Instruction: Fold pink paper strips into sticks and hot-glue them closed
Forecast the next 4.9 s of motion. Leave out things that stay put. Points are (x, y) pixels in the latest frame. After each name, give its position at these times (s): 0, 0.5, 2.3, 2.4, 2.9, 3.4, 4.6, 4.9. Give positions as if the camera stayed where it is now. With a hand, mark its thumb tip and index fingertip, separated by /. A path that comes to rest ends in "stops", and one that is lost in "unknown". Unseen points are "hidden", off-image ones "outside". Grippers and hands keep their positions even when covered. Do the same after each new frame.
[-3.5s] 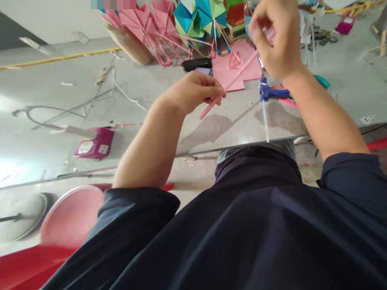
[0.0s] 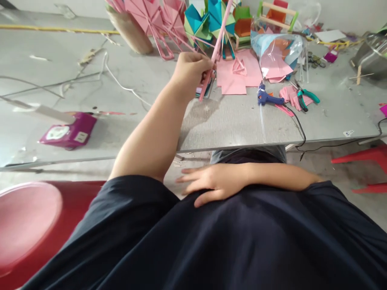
folded pink paper stick: (216, 50) (246, 63) (223, 47) (211, 44) (182, 53) (187, 66) (190, 74) (191, 75)
blue hot glue gun: (267, 97) (267, 97) hidden (263, 95) (269, 67) (271, 81) (271, 84) (272, 84)
left hand: (224, 62)/(212, 67) (242, 85)/(235, 88) (240, 85)/(232, 80) (238, 81)/(227, 76) (216, 61)/(203, 59) (229, 69)/(217, 69) (237, 74)/(226, 74) (237, 72)/(225, 75)
right hand: (195, 204)/(178, 214) (234, 59)/(248, 77) unknown

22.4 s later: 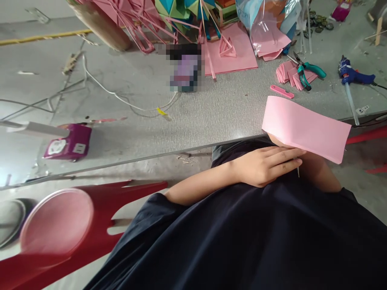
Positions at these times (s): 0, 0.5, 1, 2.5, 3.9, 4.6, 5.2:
wide pink paper strip: (305, 129) (253, 113) (241, 112) (241, 117) (238, 118) (238, 124) (238, 122)
left hand: (278, 170)/(299, 162) (249, 128)/(254, 122) (223, 130)/(225, 132) (214, 136)/(223, 133) (232, 146)/(231, 129) (224, 137)/(229, 141) (217, 135)/(218, 137)
right hand: (273, 149)/(265, 144) (268, 123)/(265, 126) (273, 125)/(270, 129) (265, 132)/(251, 129) (258, 141)/(263, 123) (262, 131)/(259, 136) (258, 126)/(258, 130)

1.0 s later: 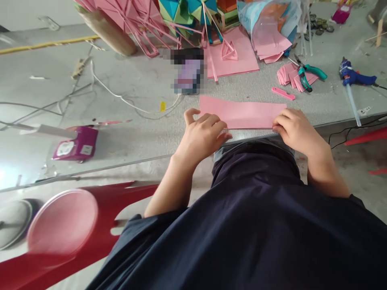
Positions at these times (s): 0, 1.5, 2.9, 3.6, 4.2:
wide pink paper strip: (242, 114) (242, 119) (240, 119) (240, 125) (239, 124)
left hand: (225, 132)/(227, 133) (216, 137)/(225, 134) (233, 147)/(232, 130) (225, 138)/(231, 142) (219, 136)/(220, 139)
right hand: (274, 126)/(272, 130) (266, 133)/(252, 130) (259, 142)/(264, 124) (264, 132)/(261, 137) (260, 127)/(259, 131)

